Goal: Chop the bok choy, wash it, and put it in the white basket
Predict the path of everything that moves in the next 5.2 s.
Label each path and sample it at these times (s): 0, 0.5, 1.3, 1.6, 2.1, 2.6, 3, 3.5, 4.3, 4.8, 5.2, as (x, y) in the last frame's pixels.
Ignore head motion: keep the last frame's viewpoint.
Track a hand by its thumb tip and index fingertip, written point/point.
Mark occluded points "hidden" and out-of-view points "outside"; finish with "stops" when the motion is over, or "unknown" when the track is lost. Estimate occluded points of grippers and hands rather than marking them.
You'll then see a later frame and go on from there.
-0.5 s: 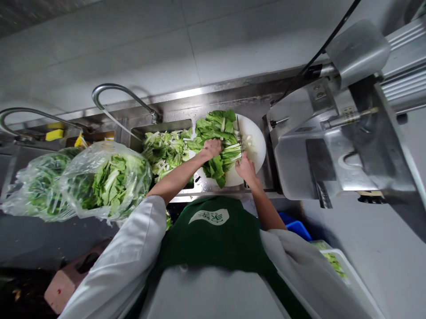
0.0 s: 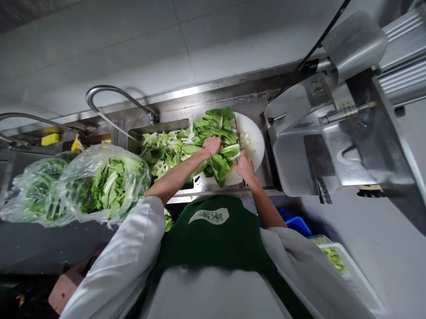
right hand: (237, 160)/(240, 154) (237, 160)/(240, 154) (236, 161)/(240, 155) (239, 160)/(240, 156) (245, 157)/(245, 155) (243, 158)/(243, 154) (244, 157)/(244, 155) (243, 158)/(243, 155) stops

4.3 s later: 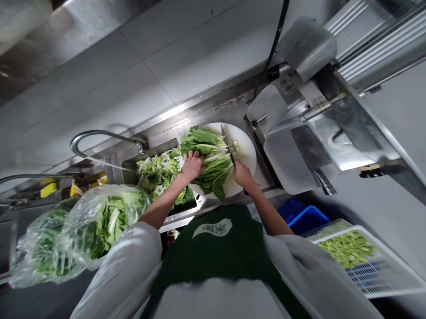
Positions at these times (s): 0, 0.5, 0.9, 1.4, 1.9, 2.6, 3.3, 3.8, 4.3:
steel cleaver with black handle: (228, 144) (229, 144) (226, 144) (231, 142) (210, 164) (215, 168) (212, 167) (213, 168) (256, 165)
bunch of bok choy: (207, 158) (208, 164) (211, 167) (210, 169) (208, 170) (207, 168) (213, 154) (213, 154) (217, 158)
left hand: (206, 162)/(203, 159) (210, 141)/(206, 138) (226, 183)/(208, 160) (218, 178)/(202, 158) (217, 183)/(199, 165) (216, 183)/(200, 165) (172, 193)/(159, 187) (189, 178)/(190, 177) (217, 152)/(217, 141)
right hand: (236, 168)/(236, 162) (237, 168)/(237, 163) (235, 170)/(235, 165) (240, 168)/(243, 168) (227, 181)/(230, 182) (229, 181)/(233, 181) (228, 183)/(231, 182) (229, 183)/(233, 182) (263, 190)/(265, 190)

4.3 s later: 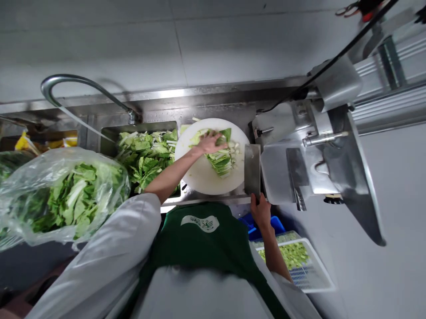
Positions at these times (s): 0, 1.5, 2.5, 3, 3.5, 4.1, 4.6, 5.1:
steel cleaver with black handle: (252, 171) (254, 171) (254, 175) (257, 178) (257, 176) (246, 155) (245, 170) (226, 172)
bunch of bok choy: (217, 154) (208, 170) hidden hidden hidden hidden hidden hidden
pale bok choy stem trimmings: (235, 150) (235, 150) (235, 150) (235, 150) (235, 150) (235, 150) (224, 158) (222, 161)
left hand: (219, 148)/(221, 137) (227, 175)/(219, 157) (189, 125)/(189, 122) (196, 120)/(199, 118) unknown
right hand: (252, 195)/(253, 195) (250, 195)/(249, 196) (252, 195)/(252, 198) (254, 198)/(254, 203) (255, 198)/(254, 201) (247, 178)/(250, 179) (247, 184)/(250, 190) (225, 190)/(229, 192)

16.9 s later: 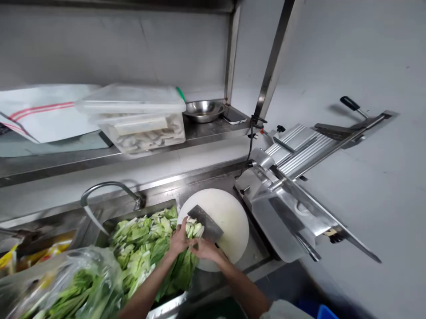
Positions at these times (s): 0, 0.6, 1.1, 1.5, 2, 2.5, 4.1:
steel cleaver with black handle: (206, 224) (206, 224) (206, 224) (206, 224) (206, 224) (206, 224) (226, 212)
bunch of bok choy: (183, 251) (182, 253) (182, 254) (182, 248) (182, 250) (184, 254) (208, 232)
left hand: (195, 240)/(187, 220) (195, 242)/(190, 222) (195, 242)/(191, 223) (195, 243)/(191, 223) (195, 243)/(190, 223) (197, 242)/(188, 223) (198, 206)/(199, 201)

